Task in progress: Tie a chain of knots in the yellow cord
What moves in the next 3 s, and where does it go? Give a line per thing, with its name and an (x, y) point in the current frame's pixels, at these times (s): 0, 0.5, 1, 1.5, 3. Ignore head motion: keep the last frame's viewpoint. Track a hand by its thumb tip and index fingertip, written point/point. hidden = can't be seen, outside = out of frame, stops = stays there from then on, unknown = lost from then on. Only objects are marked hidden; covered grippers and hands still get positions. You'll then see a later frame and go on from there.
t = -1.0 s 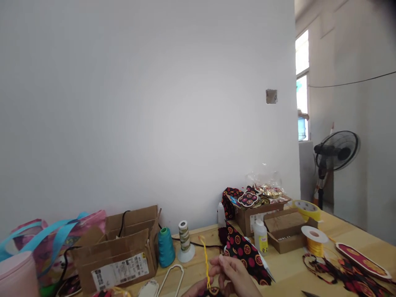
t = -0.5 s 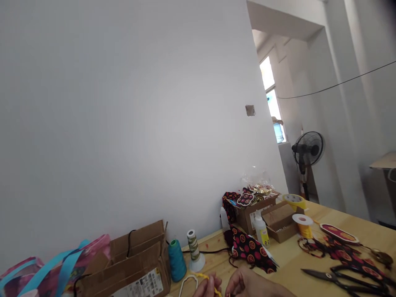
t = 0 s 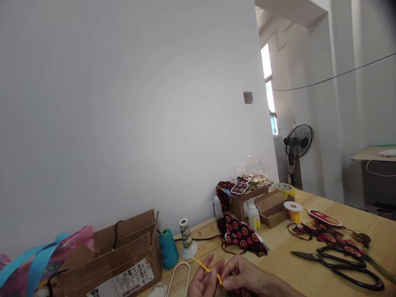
patterned pouch with knotted yellow cord: (234, 292) (234, 284) (234, 287) (241, 281) (227, 296)
right hand: (224, 286)/(222, 286) (224, 275)/(228, 283) (224, 275)/(232, 290) (228, 261)/(230, 268) (229, 287)/(215, 257)

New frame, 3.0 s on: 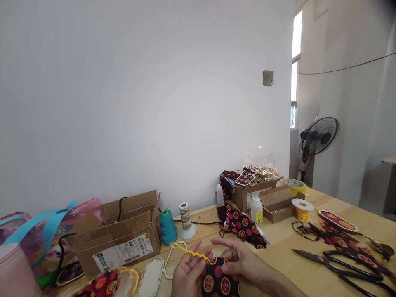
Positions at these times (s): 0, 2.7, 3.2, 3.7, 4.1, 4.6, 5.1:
patterned pouch with knotted yellow cord: (218, 280) hidden hidden (216, 262) stops
dark patterned fabric piece: (243, 226) (249, 219) (297, 214) (295, 219) stops
white cone spool of gold thread: (186, 221) (186, 221) (186, 221) (186, 221) (186, 221) (186, 221) (197, 209)
right hand: (222, 272)/(211, 241) (251, 210)/(248, 209) (278, 204)/(277, 198) (241, 224)/(235, 221) (237, 227)/(233, 225) (183, 218)/(182, 203) (185, 203)/(183, 197)

